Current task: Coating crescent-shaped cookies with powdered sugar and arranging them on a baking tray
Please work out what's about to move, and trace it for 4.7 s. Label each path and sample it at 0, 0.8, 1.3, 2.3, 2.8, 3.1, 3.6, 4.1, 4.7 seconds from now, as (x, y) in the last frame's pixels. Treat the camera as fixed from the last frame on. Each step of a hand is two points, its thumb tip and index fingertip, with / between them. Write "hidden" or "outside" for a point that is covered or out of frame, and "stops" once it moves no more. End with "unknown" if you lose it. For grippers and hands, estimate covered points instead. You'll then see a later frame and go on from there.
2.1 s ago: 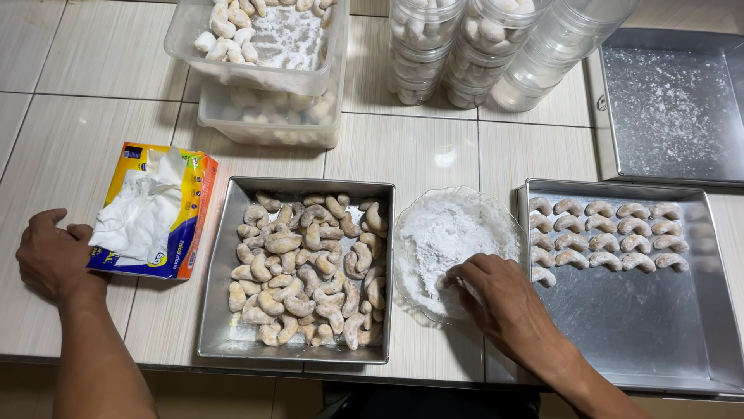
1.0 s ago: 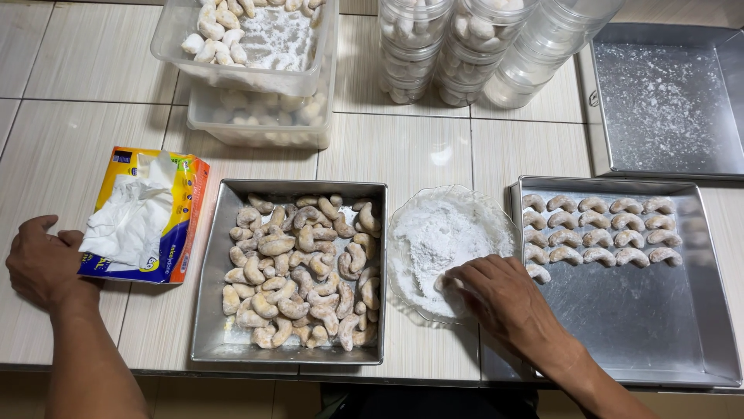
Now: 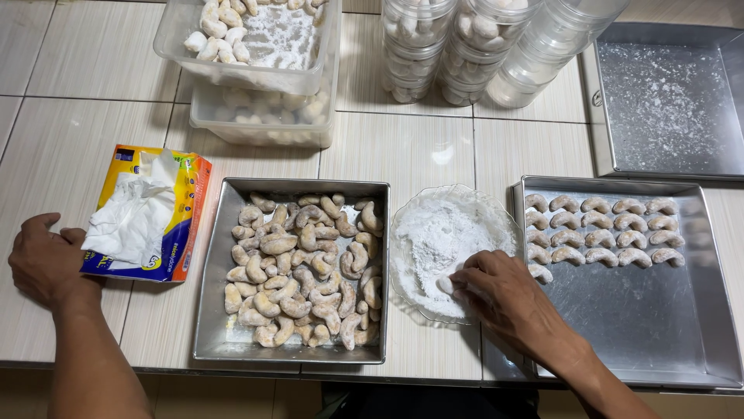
right hand: (455, 293)/(453, 282) (454, 296)/(447, 284) (470, 301)/(448, 284) (453, 293)/(450, 277) (454, 290)/(452, 278) (461, 284)/(458, 277) (463, 304)/(457, 298) (454, 296)/(454, 294) (465, 283)/(465, 274)

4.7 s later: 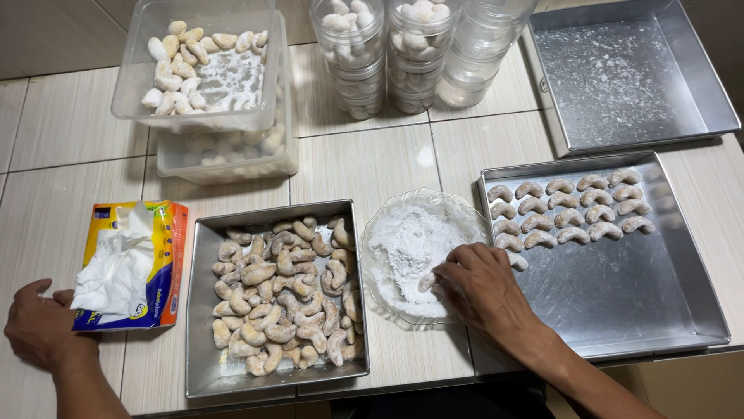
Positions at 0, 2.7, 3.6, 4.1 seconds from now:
crescent-shaped cookie: (428, 280) (521, 257) hidden hidden
right hand: (436, 285)/(435, 276) (518, 263)/(516, 252) (374, 287)/(363, 277) (284, 279)/(286, 275)

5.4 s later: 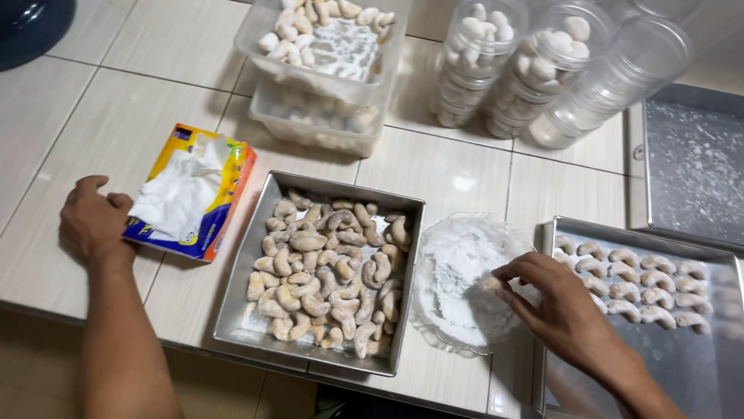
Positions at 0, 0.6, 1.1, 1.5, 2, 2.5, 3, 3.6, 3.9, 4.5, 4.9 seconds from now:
crescent-shaped cookie: (493, 282) (486, 291) (469, 300) (456, 304) (452, 300) (464, 306) (469, 301) (463, 305) (466, 306) stops
right hand: (498, 292)/(492, 279) (492, 302)/(489, 299) (476, 314)/(471, 298) (460, 318)/(457, 306) (461, 310)/(457, 300) (474, 319)/(471, 311) (480, 310)/(479, 308) (475, 313)/(466, 306) (476, 318)/(473, 306) (482, 321)/(477, 306) (483, 323)/(476, 310)

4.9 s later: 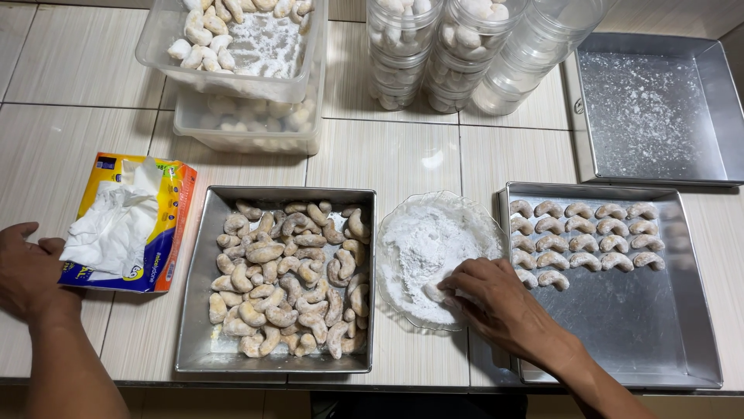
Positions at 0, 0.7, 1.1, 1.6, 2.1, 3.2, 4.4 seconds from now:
right hand: (449, 303)/(441, 292) (444, 306)/(440, 295) (443, 305)/(442, 296) (441, 308)/(436, 294) (441, 306)/(443, 297) (451, 294)/(446, 281) (466, 296)/(448, 283)

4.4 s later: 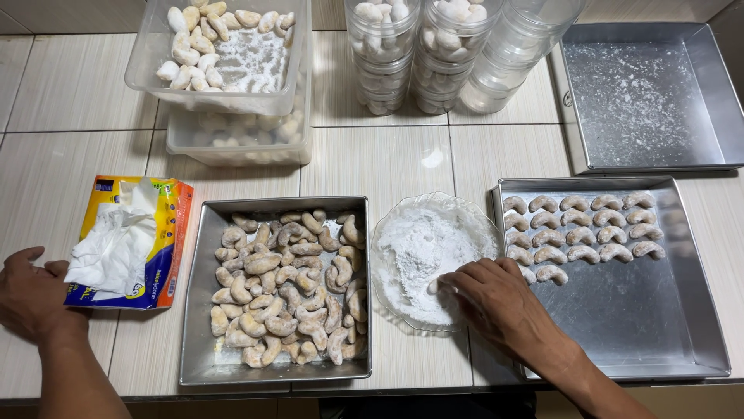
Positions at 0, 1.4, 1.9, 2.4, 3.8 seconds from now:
right hand: (461, 297)/(443, 286) (452, 298)/(451, 292) (464, 292)/(452, 283) (450, 296)/(452, 291) (453, 301)/(454, 299)

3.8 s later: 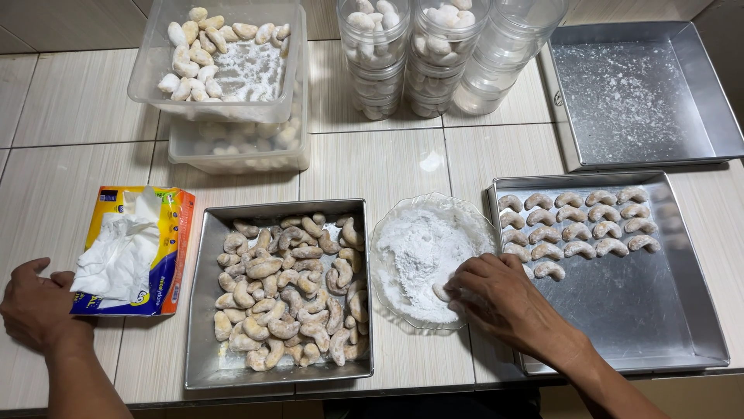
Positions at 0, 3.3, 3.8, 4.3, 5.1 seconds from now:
crescent-shaped cookie: (442, 292) (590, 264) (587, 265) (588, 267) hidden
left hand: (52, 281)/(42, 263) (198, 289)/(183, 256) (190, 273)/(184, 235) (201, 236)/(201, 205) (207, 228)/(213, 205)
right hand: (450, 300)/(451, 298) (594, 275)/(596, 257) (594, 277)/(596, 261) (596, 277)/(598, 261) (377, 297)/(367, 287)

